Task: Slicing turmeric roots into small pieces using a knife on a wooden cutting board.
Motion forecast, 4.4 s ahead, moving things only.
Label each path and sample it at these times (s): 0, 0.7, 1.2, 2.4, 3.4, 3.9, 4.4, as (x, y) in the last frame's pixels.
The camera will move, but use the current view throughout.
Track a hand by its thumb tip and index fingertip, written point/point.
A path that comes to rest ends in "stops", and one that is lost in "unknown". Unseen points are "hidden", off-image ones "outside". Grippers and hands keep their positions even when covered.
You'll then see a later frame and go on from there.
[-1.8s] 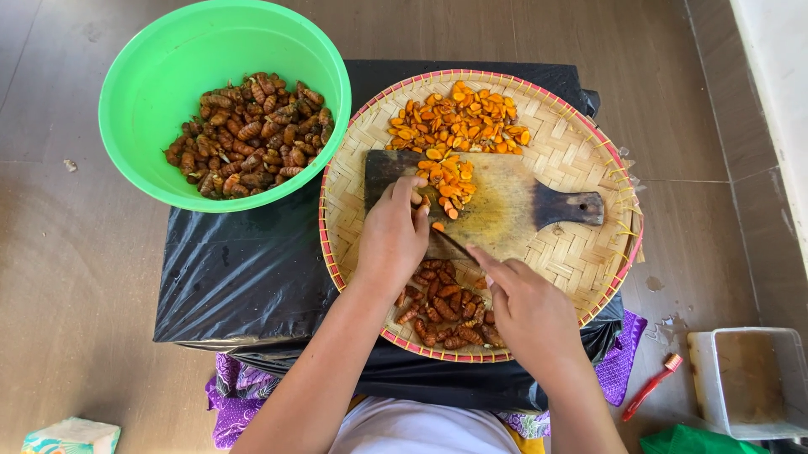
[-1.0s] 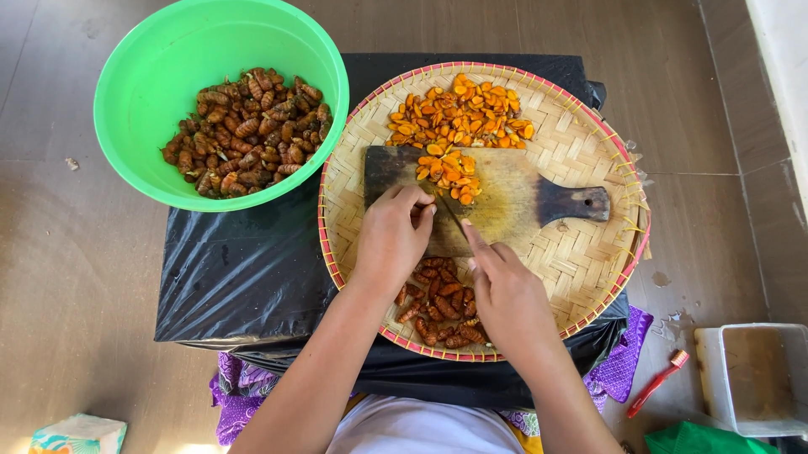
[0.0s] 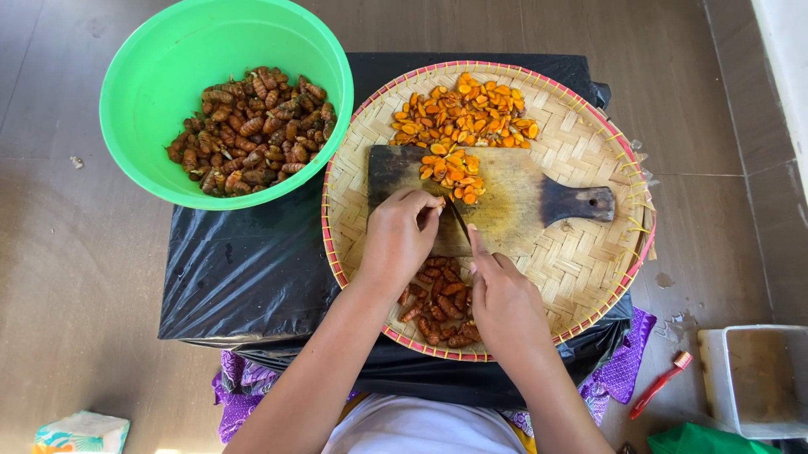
right hand: (484, 272)/(470, 228) (469, 259)/(457, 222) (485, 275)/(472, 229) (484, 277)/(474, 235) (483, 274)/(472, 236) (477, 279)/(465, 229) (469, 265)/(458, 237)

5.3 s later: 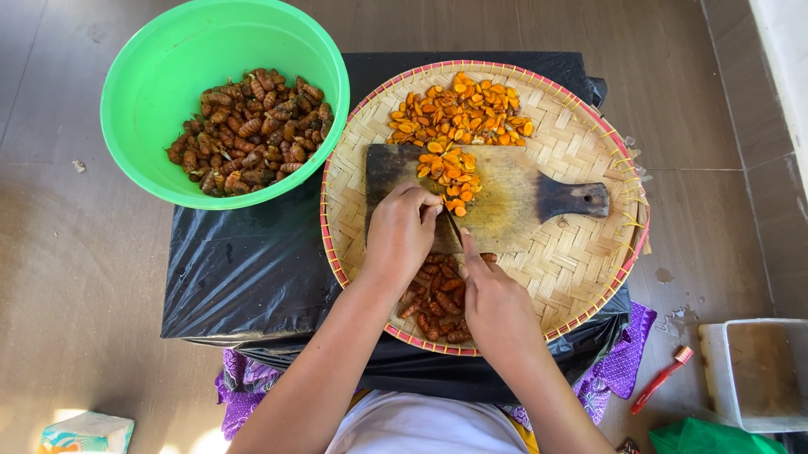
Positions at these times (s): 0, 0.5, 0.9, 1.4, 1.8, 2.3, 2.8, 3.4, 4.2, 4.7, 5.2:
right hand: (477, 276)/(465, 236) (475, 273)/(464, 227) (470, 268)/(460, 227) (484, 292)/(474, 238) (479, 278)/(466, 230) (475, 271)/(464, 226) (467, 260)/(458, 225) (472, 264)/(461, 227) (485, 278)/(470, 248) (470, 263)/(455, 227) (479, 275)/(466, 249)

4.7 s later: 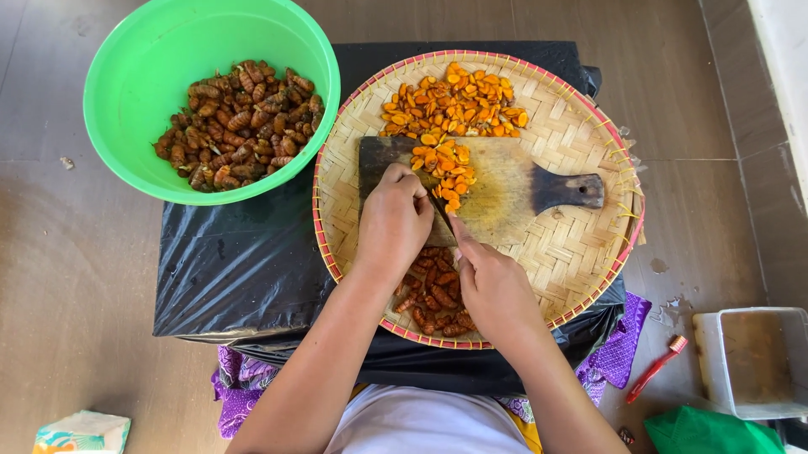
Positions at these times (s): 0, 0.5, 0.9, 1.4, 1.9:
small dark-bladed knife: (446, 218) (446, 222) (448, 218) (458, 210) (459, 206)
left hand: (419, 199)/(419, 206) (421, 199)/(422, 200) (430, 200)/(419, 195) (411, 184)/(415, 178) (411, 195)/(412, 175)
right hand: (464, 253)/(448, 218) (472, 265)/(459, 239) (485, 261)/(467, 253) (492, 230)/(477, 213) (493, 219)/(481, 206)

